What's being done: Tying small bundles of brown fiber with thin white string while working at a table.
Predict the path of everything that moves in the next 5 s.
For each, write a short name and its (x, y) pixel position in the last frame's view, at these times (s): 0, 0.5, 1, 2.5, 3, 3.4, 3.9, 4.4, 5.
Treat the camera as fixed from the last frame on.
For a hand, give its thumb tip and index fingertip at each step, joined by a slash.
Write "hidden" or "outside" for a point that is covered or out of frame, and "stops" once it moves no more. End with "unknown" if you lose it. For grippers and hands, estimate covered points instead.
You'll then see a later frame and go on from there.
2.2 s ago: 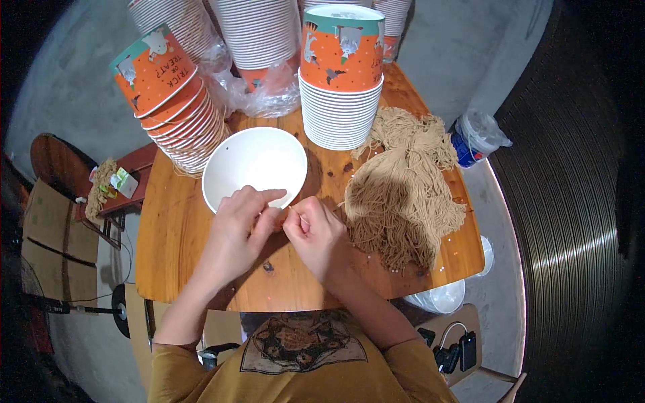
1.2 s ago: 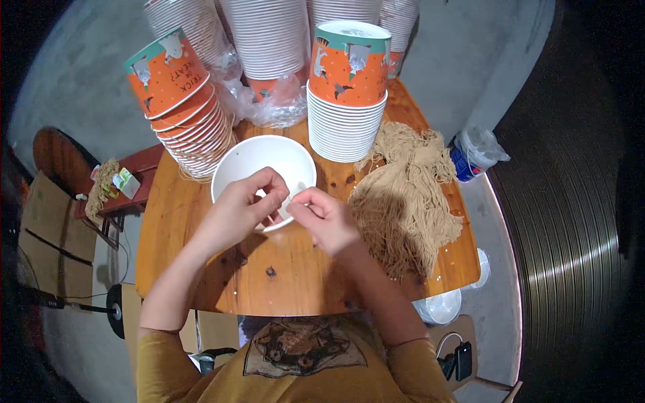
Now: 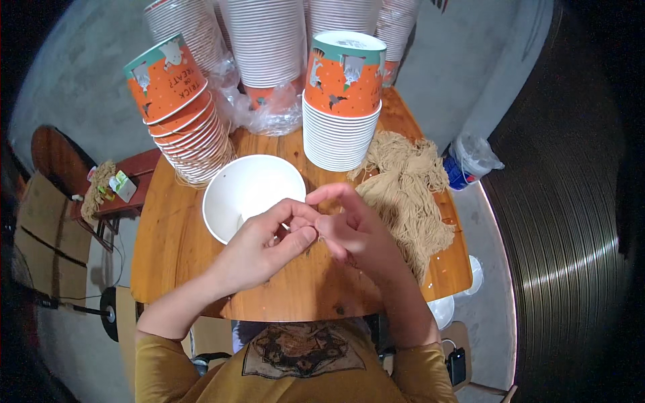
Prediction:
orange paper bucket with white interior: (254, 198) (254, 198) (254, 198) (254, 198) (254, 198) (267, 167) (270, 193) stops
strand of tan twine: (316, 228) (318, 240) (311, 235) (289, 247) (294, 249) (307, 234) (311, 234) (309, 248) (307, 232)
left hand: (309, 234)/(314, 223) (318, 240)/(319, 249) (309, 263)/(310, 257) (286, 254)/(280, 246) (287, 255)/(284, 250) (242, 201)/(250, 179) (299, 240)/(308, 215) (296, 252)/(302, 239) (286, 237)/(285, 219)
right hand: (315, 220)/(312, 199) (315, 232)/(305, 213) (319, 235)/(310, 220) (297, 245)/(300, 245) (298, 248)/(300, 254) (308, 240)/(311, 242) (316, 237)/(316, 239) (312, 245)/(311, 248) (304, 241)/(313, 240)

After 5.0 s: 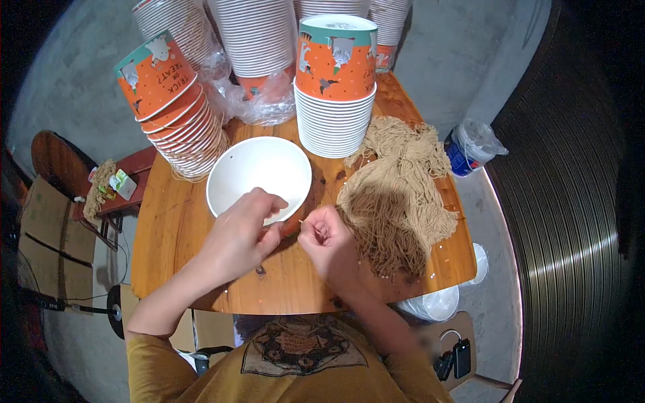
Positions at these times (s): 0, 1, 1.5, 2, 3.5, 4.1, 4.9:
strand of tan twine: (301, 222) (293, 214) (301, 216) (281, 199) (316, 199) (315, 211) (303, 203)
left hand: (278, 228)/(277, 209) (287, 210)/(290, 207) (275, 199)/(271, 198) (286, 201)/(286, 189) (306, 207)/(310, 214) (301, 215)/(302, 202) (296, 212)/(303, 196)
right hand: (299, 231)/(307, 230) (296, 220)/(304, 218) (309, 213)/(310, 208) (289, 195)/(291, 201) (319, 210)/(325, 206) (323, 217)/(325, 208) (311, 210)/(316, 207)

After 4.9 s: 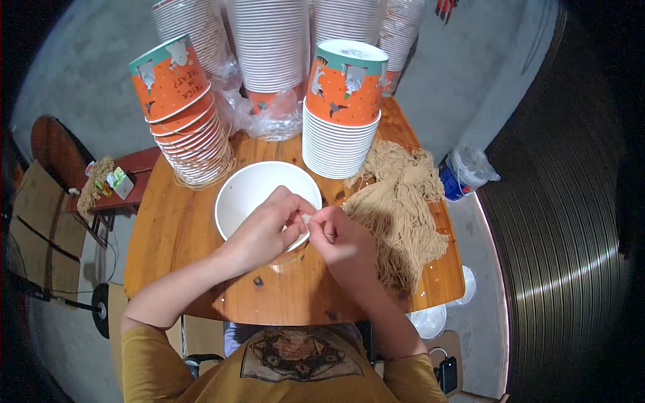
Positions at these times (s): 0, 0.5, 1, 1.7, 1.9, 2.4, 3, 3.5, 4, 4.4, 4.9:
strand of tan twine: (307, 220) (306, 234) (309, 233) (308, 234) (309, 233) (309, 227) (315, 223) (325, 227) (324, 228) (323, 229) (316, 227)
left hand: (300, 227)/(307, 213) (300, 234)/(301, 226) (300, 232)/(302, 223) (296, 230)/(296, 226) (296, 229)/(296, 225) (303, 229)/(309, 208) (311, 227)/(315, 202) (313, 224)/(316, 203) (315, 227)/(316, 206) stops
right hand: (314, 227)/(319, 224) (311, 237)/(316, 234) (314, 235)/(317, 232) (306, 236)/(312, 233) (306, 237)/(313, 232) (314, 228)/(317, 231) (320, 223)/(322, 219) (322, 228)/(324, 220) (324, 231)/(326, 218) stops

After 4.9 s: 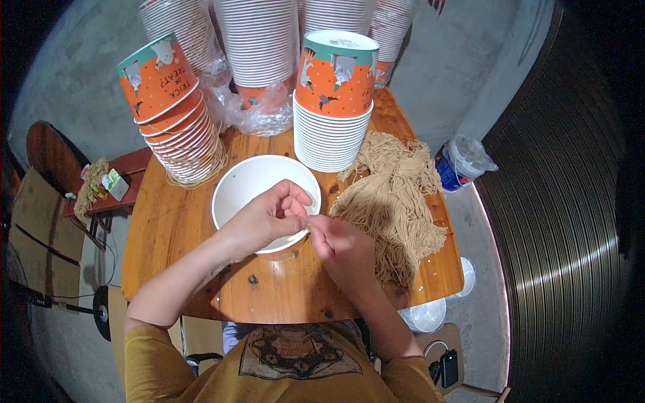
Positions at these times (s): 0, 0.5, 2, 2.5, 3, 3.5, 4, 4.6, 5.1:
orange paper bucket with white interior: (266, 203) (266, 203) (265, 200) (263, 199) (272, 198) (274, 200) (273, 196) (287, 203) (288, 199)
strand of tan twine: (308, 224) (311, 228) (314, 236) (305, 230) (311, 232) (314, 241) (320, 235) (283, 226) (286, 208)
left hand: (306, 225)/(306, 205) (304, 228)/(307, 211) (298, 225)/(294, 221) (296, 223)/(291, 219) (303, 240)/(300, 230) (299, 237)/(299, 228) (296, 241)/(290, 230) (263, 247)/(259, 239) (269, 228)/(261, 229)
right hand: (314, 231)/(312, 219) (318, 230)/(319, 224) (306, 239)/(311, 222) (310, 231)/(313, 225) (313, 237)/(320, 229) (313, 243)/(317, 238) (328, 247)/(331, 234) (293, 212)/(297, 210) (293, 202)/(298, 202)

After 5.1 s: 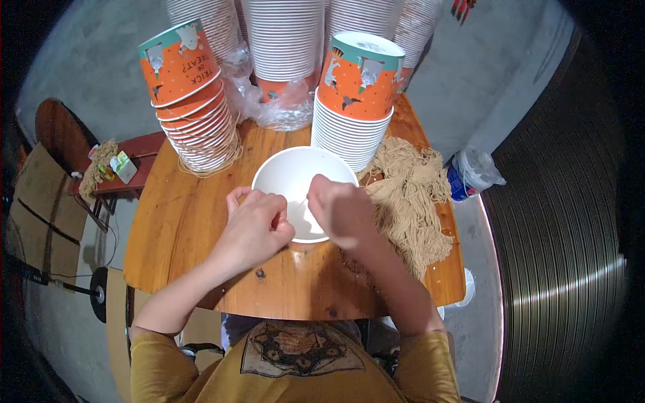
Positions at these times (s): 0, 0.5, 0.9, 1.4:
orange paper bucket with white interior: (304, 195) (303, 193) (297, 194) (264, 201)
strand of tan twine: (301, 205) (298, 207) (293, 187) (303, 196)
left hand: (283, 222)/(275, 223) (281, 245)/(285, 233) (243, 221)/(250, 217) (213, 178)/(232, 167)
right hand: (309, 198)/(314, 199) (313, 193)/(317, 194) (314, 184)/(312, 188) (359, 194)/(347, 198)

